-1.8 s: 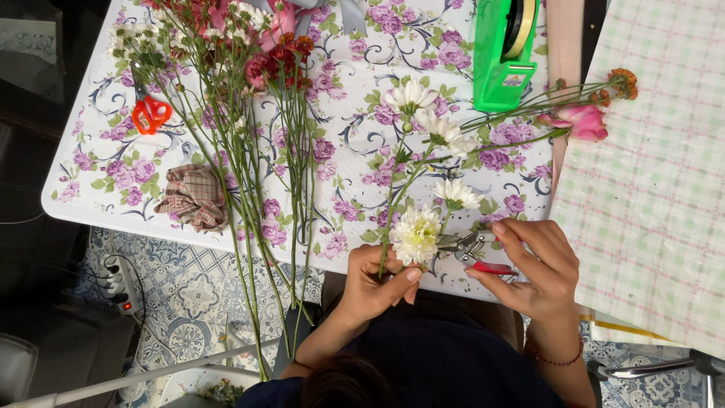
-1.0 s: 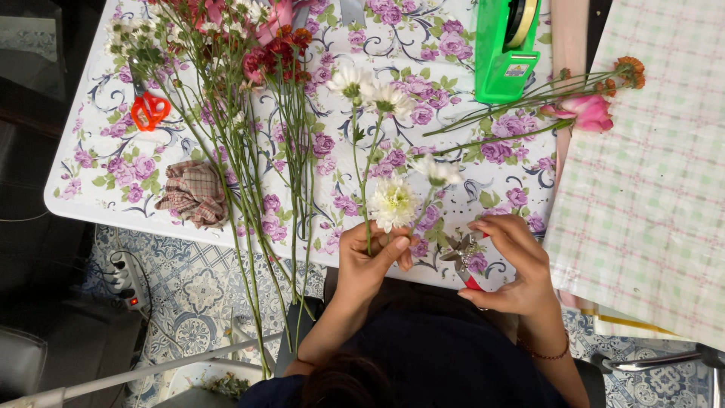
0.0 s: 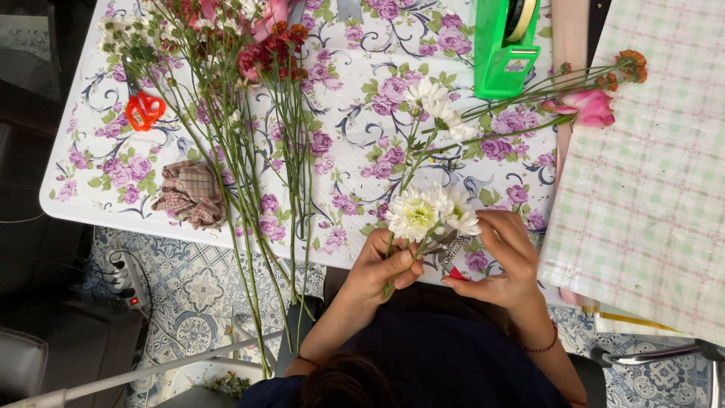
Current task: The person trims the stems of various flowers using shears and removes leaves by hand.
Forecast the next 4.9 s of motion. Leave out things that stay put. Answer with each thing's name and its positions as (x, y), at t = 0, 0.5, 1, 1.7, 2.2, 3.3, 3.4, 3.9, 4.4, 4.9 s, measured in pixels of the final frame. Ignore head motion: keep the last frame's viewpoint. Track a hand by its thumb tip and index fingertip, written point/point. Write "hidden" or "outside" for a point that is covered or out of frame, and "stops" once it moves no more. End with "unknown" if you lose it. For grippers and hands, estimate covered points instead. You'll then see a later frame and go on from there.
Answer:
red-handled pruning shears: (450, 249) (452, 279) (457, 293) (472, 306) (460, 280) (475, 252) (475, 248) (473, 250) (477, 245) (474, 244)
white chrysanthemum sprig: (417, 181) (403, 181) (397, 188) (398, 194) (410, 206) (430, 210) (436, 212) (449, 219) (454, 215) (452, 211)
left hand: (414, 256)/(418, 255) (413, 253)/(417, 251) (415, 255)/(416, 255) (416, 258)/(409, 266) (405, 260)/(402, 266) (414, 256)/(417, 253) (413, 257)/(416, 253) (412, 254)/(414, 252) (411, 250)/(412, 245) (414, 253)/(414, 246)
right hand: (444, 273)/(478, 220) (454, 311)/(459, 242) (465, 318)/(444, 274) (471, 319)/(456, 291) (471, 310)/(477, 300) (469, 271)/(502, 227) (470, 265)/(502, 227) (472, 266)/(499, 227) stops

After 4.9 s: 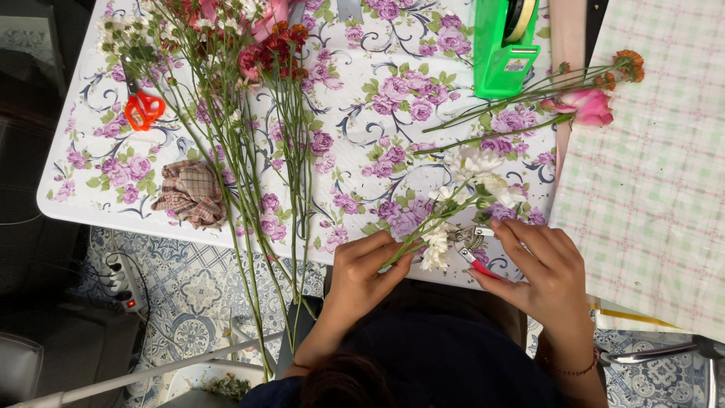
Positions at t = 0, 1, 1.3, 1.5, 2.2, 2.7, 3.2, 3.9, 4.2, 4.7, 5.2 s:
red-handled pruning shears: (471, 244) (477, 257) (480, 254) (477, 272) (503, 240) (478, 249) (481, 245) (482, 248) (487, 250) (498, 244) (509, 238)
white chrysanthemum sprig: (450, 211) (455, 227) (454, 226) (434, 202) (443, 237) (446, 237) (448, 234) (443, 236) (444, 238) (447, 241) (443, 217)
left hand: (412, 253)/(412, 246) (415, 257)/(414, 251) (414, 258)/(410, 254) (407, 245)/(408, 247) (399, 245)/(417, 249) (414, 262)/(424, 267) (415, 263)/(421, 270) (405, 274)/(411, 273) (408, 274)/(413, 273) (417, 273)/(416, 282) (404, 246)/(418, 246)
right hand: (469, 267)/(492, 226) (483, 281)/(499, 232) (483, 278)/(492, 242) (480, 299)/(489, 244) (488, 269)/(522, 213) (468, 252)/(515, 208) (468, 239)/(517, 206) (470, 242)/(520, 212) (472, 240)/(519, 213) (488, 237)/(513, 215) (493, 265)/(530, 212)

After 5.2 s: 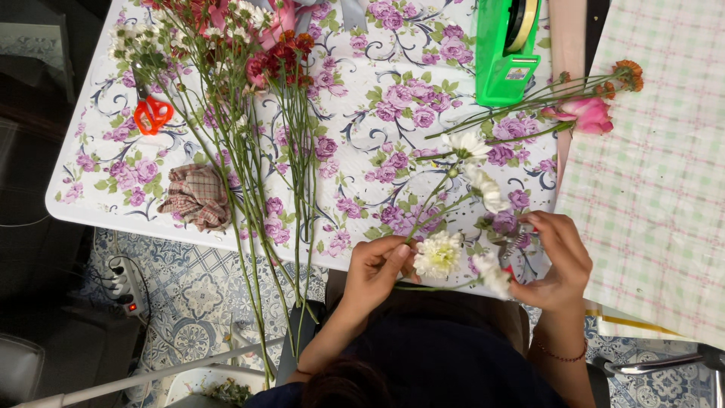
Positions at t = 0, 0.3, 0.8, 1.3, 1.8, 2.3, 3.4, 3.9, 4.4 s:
red-handled pruning shears: (512, 243) (523, 239) (488, 245) (487, 241) (487, 241) (484, 244) (468, 241) (449, 246) (464, 247)
white chrysanthemum sprig: (446, 222) (451, 223) (459, 245) (457, 244) (457, 243) (457, 247) (323, 167) (231, 167) (260, 166)
left hand: (408, 250)/(421, 250) (410, 252)/(422, 251) (413, 262)/(424, 271) (415, 264)/(427, 267) (414, 263)/(426, 268) (417, 267)/(425, 275) (337, 221)/(344, 232) (264, 190)/(220, 184) (462, 143)/(465, 127)
right hand: (496, 270)/(533, 217) (513, 272)/(548, 219) (480, 261)/(527, 216) (470, 255)/(514, 222) (470, 258)/(513, 229) (474, 263)/(514, 237) (459, 262)/(486, 214) (442, 269)/(464, 224) (450, 271)/(475, 223)

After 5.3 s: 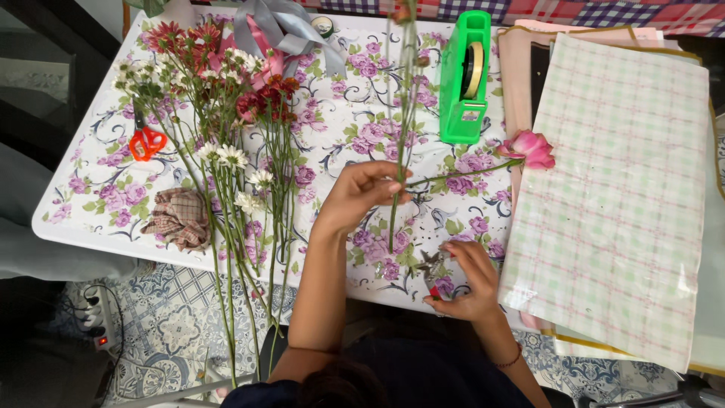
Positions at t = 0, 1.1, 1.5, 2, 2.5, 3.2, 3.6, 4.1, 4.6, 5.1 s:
red-handled pruning shears: (432, 270) (428, 273) (436, 272) (443, 278) (439, 293) (437, 281) (447, 293) (437, 293) (440, 297) (426, 279)
orange chrysanthemum sprig: (404, 113) (279, 190) (287, 191) (288, 193) (297, 183) (256, 191) (263, 186) (281, 201) (277, 195) (288, 177)
left hand: (401, 186)/(408, 174) (347, 227)/(347, 227) (351, 227)/(353, 226) (354, 231)/(354, 229) (363, 234)/(364, 230) (354, 238)/(350, 233) (358, 245)/(350, 236) (360, 244)/(351, 242) (365, 243)/(355, 243) (392, 257)/(369, 255)
right hand: (423, 294)/(446, 245) (417, 302)/(449, 256) (425, 290)/(444, 252) (437, 315)/(457, 259) (425, 312)/(456, 263) (431, 295)/(452, 263) (432, 313)/(465, 265) (425, 306)/(459, 272) (431, 313)/(450, 277) (420, 302)/(438, 257)

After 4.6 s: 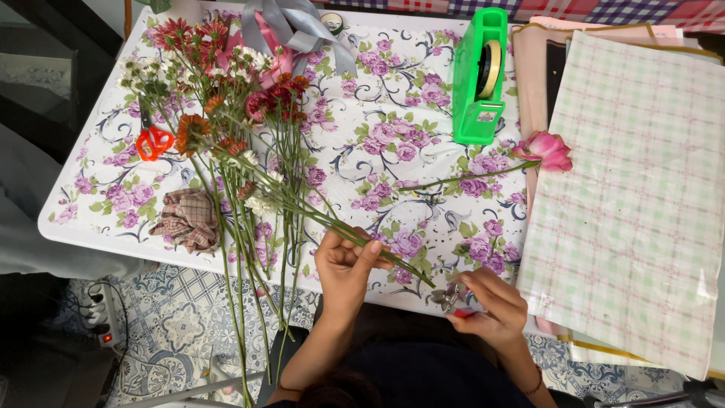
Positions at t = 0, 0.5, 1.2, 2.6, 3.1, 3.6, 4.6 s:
red-handled pruning shears: (454, 298) (439, 280) (459, 275) (438, 272) (442, 279) (449, 283) (454, 276)
orange chrysanthemum sprig: (289, 195) (301, 176) (376, 156) (245, 162) (240, 156) stops
pink rose with stem: (519, 168) (519, 168) (519, 168) (519, 168) (511, 164) (497, 173) (267, 272)
left hand: (378, 243)/(367, 244) (406, 258)/(382, 256) (406, 252)/(418, 240) (260, 219)/(240, 204) (417, 204)/(427, 183) (424, 198)/(432, 193) (392, 237)/(393, 235)
right hand: (445, 315)/(464, 279) (433, 303)/(452, 258) (452, 303)/(478, 255) (434, 296)/(450, 252) (434, 299)/(450, 253) (445, 310)/(455, 257) (453, 293)/(455, 244)

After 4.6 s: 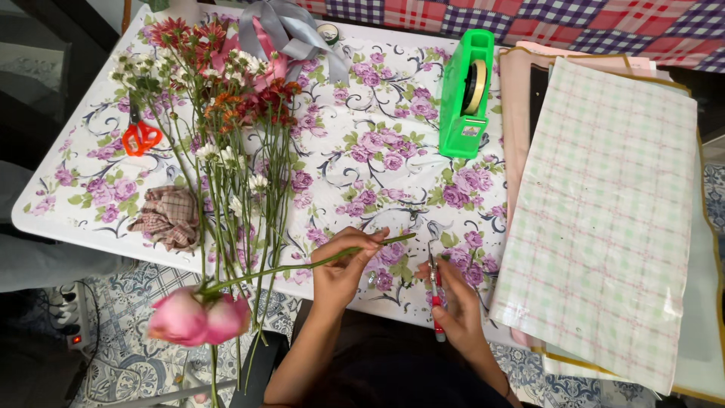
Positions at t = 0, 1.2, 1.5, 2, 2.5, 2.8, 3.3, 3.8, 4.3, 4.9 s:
red-handled pruning shears: (435, 289) (425, 280) (423, 266) (432, 272) (414, 272) (417, 272) (415, 273) (437, 265) (456, 279) (444, 288)
pink rose with stem: (249, 278) (286, 238) (283, 247) (263, 231) (272, 308) (285, 329) (285, 332) (273, 290) (305, 184) (401, 184)
left hand: (375, 248)/(377, 245) (380, 242)/(380, 241) (382, 241)/(382, 241) (374, 245)/(378, 245) (374, 256)/(384, 251) (376, 260)/(388, 252) (376, 261)/(387, 253) (377, 259)/(384, 253) (367, 270)/(368, 262) (360, 252)/(370, 265)
right hand: (433, 306)/(438, 258) (424, 291)/(430, 249) (422, 280)/(410, 261) (429, 287)/(422, 251) (407, 296)/(427, 254) (409, 294)/(432, 254) (408, 297)/(427, 259) (428, 285)/(449, 249) (455, 292)/(453, 253) (440, 303)/(449, 251)

